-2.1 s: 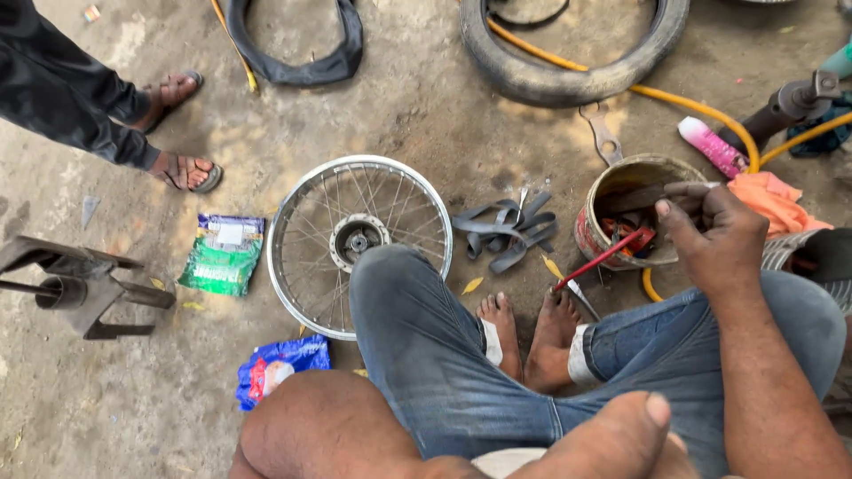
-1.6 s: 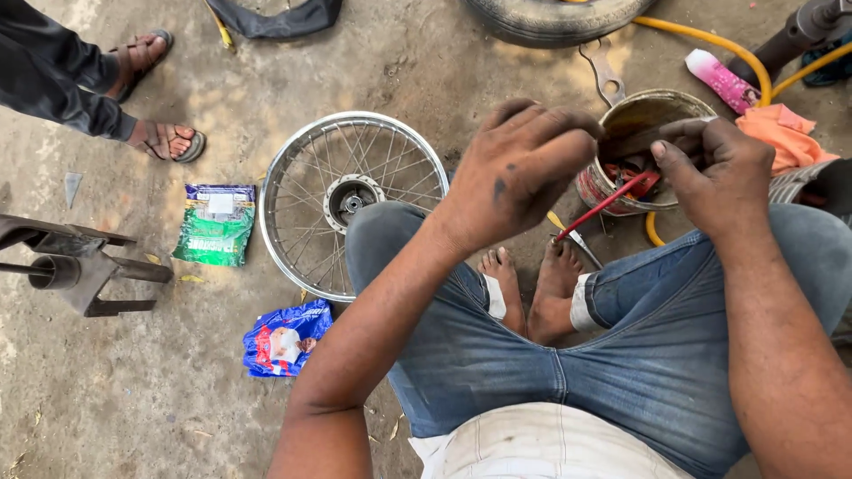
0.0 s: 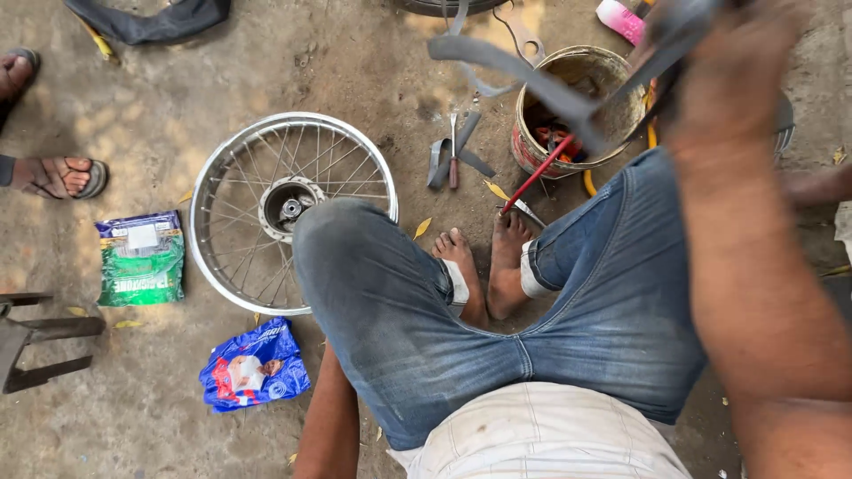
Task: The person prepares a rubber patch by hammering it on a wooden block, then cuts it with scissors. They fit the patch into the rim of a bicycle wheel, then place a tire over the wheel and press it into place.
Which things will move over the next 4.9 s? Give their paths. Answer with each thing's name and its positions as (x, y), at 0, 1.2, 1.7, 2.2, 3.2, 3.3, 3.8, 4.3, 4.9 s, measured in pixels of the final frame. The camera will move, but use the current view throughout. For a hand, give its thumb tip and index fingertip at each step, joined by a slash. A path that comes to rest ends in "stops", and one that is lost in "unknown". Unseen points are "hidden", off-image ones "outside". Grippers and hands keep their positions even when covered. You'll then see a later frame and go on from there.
spoked metal wheel: (293, 212) (273, 159) (257, 172) (280, 154) (364, 158) (391, 170) (407, 169) (404, 170) (409, 153)
long gray rubber rim strip: (586, 100) (740, 227) (625, 128) (570, 108) (507, 85) (518, 81) (454, 89) (428, 43) (370, 80)
left hand: (372, 278)/(368, 273) (312, 85)/(267, 70) (273, 59)/(254, 76) (315, 60)/(277, 72) (349, 157)/(343, 95) (351, 169)/(344, 101) (361, 178)/(333, 135) (371, 170)/(343, 131) (371, 102)/(372, 72)
right hand: (659, 1)/outside outside outside/(817, 85) unknown

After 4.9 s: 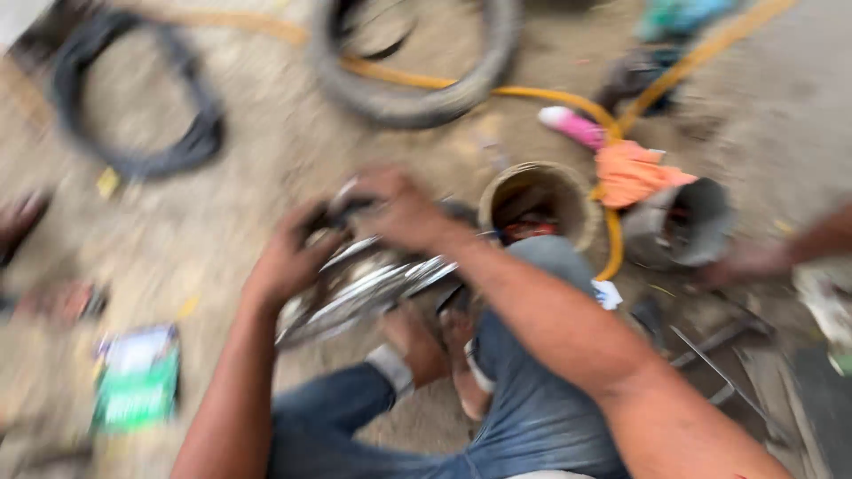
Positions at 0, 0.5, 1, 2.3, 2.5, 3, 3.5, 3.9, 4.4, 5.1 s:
spoked metal wheel: (379, 279) (367, 282) (367, 282) (367, 282) (367, 282) (367, 282) (367, 282) (358, 279) (362, 254) (340, 240)
long gray rubber rim strip: (339, 213) (329, 171) (312, 199) (321, 212) (332, 206) (357, 217) (354, 261) (346, 269) (315, 192) (309, 155)
left hand: (340, 237)/(340, 210) (257, 210)/(264, 181) (293, 205)/(302, 194) (271, 219)/(270, 215) (264, 203)/(259, 212) (251, 247)/(228, 262) (260, 292)/(228, 307) (268, 299)/(242, 312) (246, 213)/(247, 223) (208, 200)/(233, 221)
right hand: (350, 222)/(344, 208) (426, 143)/(420, 127) (317, 214)/(315, 186) (376, 191)/(366, 193) (395, 191)/(388, 196) (438, 172)/(455, 176) (431, 227)/(459, 221) (412, 241)/(437, 233) (370, 178)/(386, 153) (411, 144)/(430, 162)

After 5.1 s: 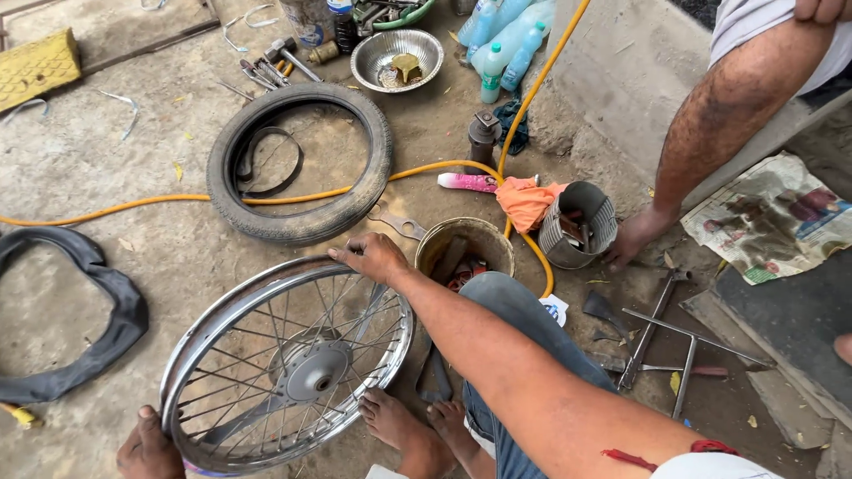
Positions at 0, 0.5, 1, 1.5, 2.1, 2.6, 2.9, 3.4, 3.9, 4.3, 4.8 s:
spoked metal wheel: (290, 366) (283, 349) (298, 352) (309, 348) (300, 350) (305, 349) (306, 347) (288, 339) (283, 331) (290, 320) (255, 266)
long gray rubber rim strip: (233, 299) (239, 305) (257, 324) (280, 322) (266, 325) (273, 325) (272, 324) (231, 304) (210, 283) (311, 357) (283, 177)
left hand: (139, 385)/(173, 397) (140, 402)/(147, 402) (168, 412)/(175, 425) (191, 417)/(196, 427) (177, 426)/(184, 424) (194, 431)/(190, 425) (192, 427)/(189, 421) (128, 425)/(166, 431) (153, 452)/(205, 425) (179, 420)/(213, 403) (257, 343)/(283, 324)
right hand: (325, 251)/(350, 259) (337, 240)/(343, 243) (364, 230)/(363, 244) (372, 242)/(374, 242) (362, 238)/(365, 244) (371, 241)/(369, 245) (375, 240)/(371, 244) (365, 237)/(357, 251) (358, 250)/(353, 263) (369, 243)/(364, 257) (253, 237)/(321, 203)

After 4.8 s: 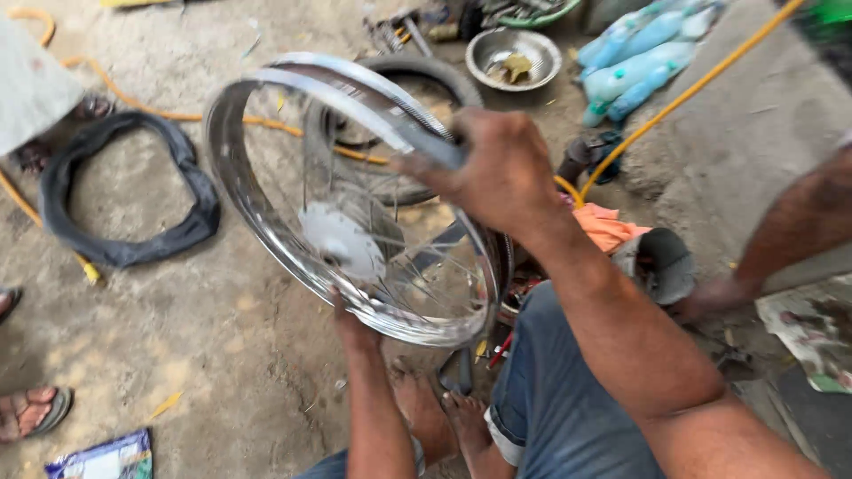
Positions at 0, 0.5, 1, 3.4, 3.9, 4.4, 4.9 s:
spoked metal wheel: (359, 206) (372, 312) (372, 305) (336, 306) (326, 314) (329, 309) (328, 319)
long gray rubber rim strip: (413, 133) (346, 260) (379, 280) (337, 305) (325, 315) (327, 310) (327, 320)
left hand: (325, 279)/(350, 270) (414, 357)/(438, 334) (415, 364)/(430, 341) unknown
right hand: (399, 175)/(460, 165) (388, 325)/(435, 272) (439, 365)/(477, 319) (389, 376)/(380, 364) (378, 375)/(375, 359) (375, 389)/(382, 375) (380, 381)/(382, 365)

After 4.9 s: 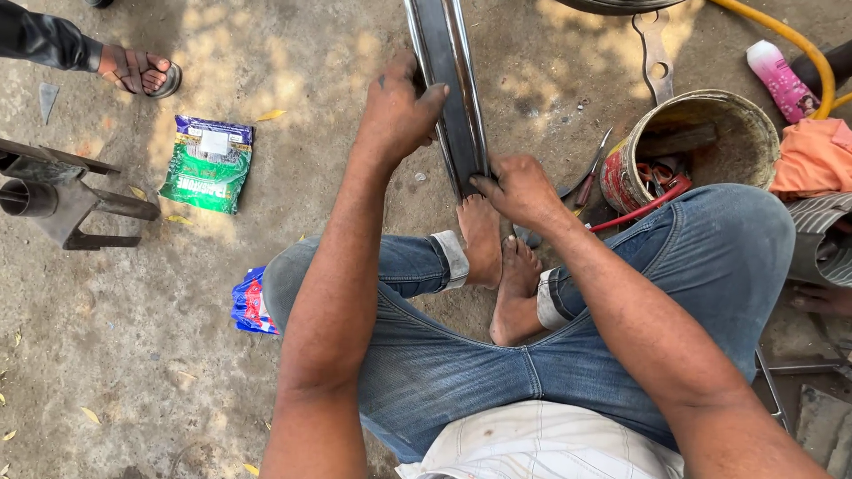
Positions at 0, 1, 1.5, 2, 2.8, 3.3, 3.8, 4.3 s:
spoked metal wheel: (449, 90) (470, 89) (472, 111) (458, 99) (456, 92) (457, 91) (456, 81) (452, 88)
long gray rubber rim strip: (447, 90) (471, 89) (472, 111) (457, 99) (457, 92) (458, 91) (457, 81) (452, 88)
left hand: (441, 76)/(429, 63) (463, 66)/(446, 71) (461, 76)/(450, 77) (443, 65)/(441, 64) (441, 62)/(437, 62) (442, 71)/(434, 58) (443, 69)/(436, 71) (452, 90)/(438, 82)
right hand: (469, 184)/(478, 170) (477, 204)/(496, 185) (485, 211)/(493, 190) (469, 183)/(486, 173) (478, 196)/(489, 178) (480, 187)/(487, 168) (472, 183)/(480, 165) (478, 171)/(485, 155)

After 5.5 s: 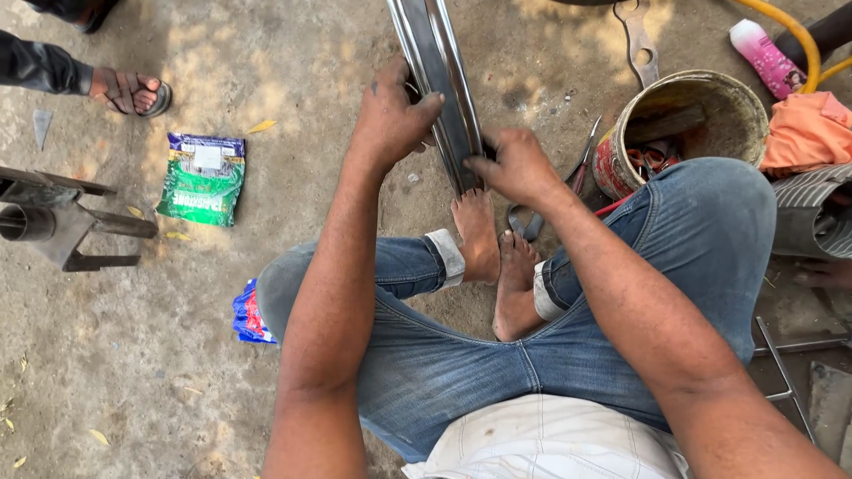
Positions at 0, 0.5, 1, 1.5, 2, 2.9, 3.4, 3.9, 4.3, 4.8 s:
spoked metal wheel: (437, 87) (439, 100) (450, 113) (438, 71) (447, 95) (467, 72) (467, 63) (384, 70) (397, 100) (434, 78)
long gray rubber rim strip: (437, 87) (441, 100) (450, 113) (437, 63) (417, 86) (424, 17) (404, 10) (336, 163) (404, 203) hidden
left hand: (431, 87)/(424, 81) (431, 80)/(421, 66) (439, 92)/(433, 82) (433, 96)/(433, 82) (415, 69)/(394, 53) (450, 40)/(404, 3) (443, 1)/outside outside (337, 136)/(332, 158) (386, 117)/(387, 137)
right hand: (468, 169)/(472, 150) (466, 184)/(473, 164) (470, 200)/(479, 180) (455, 219)/(462, 199) (428, 197)/(445, 184) (483, 212)/(483, 203) (487, 223)/(487, 199) (559, 147)/(577, 130) (526, 185)/(530, 162) (540, 185)/(554, 164)

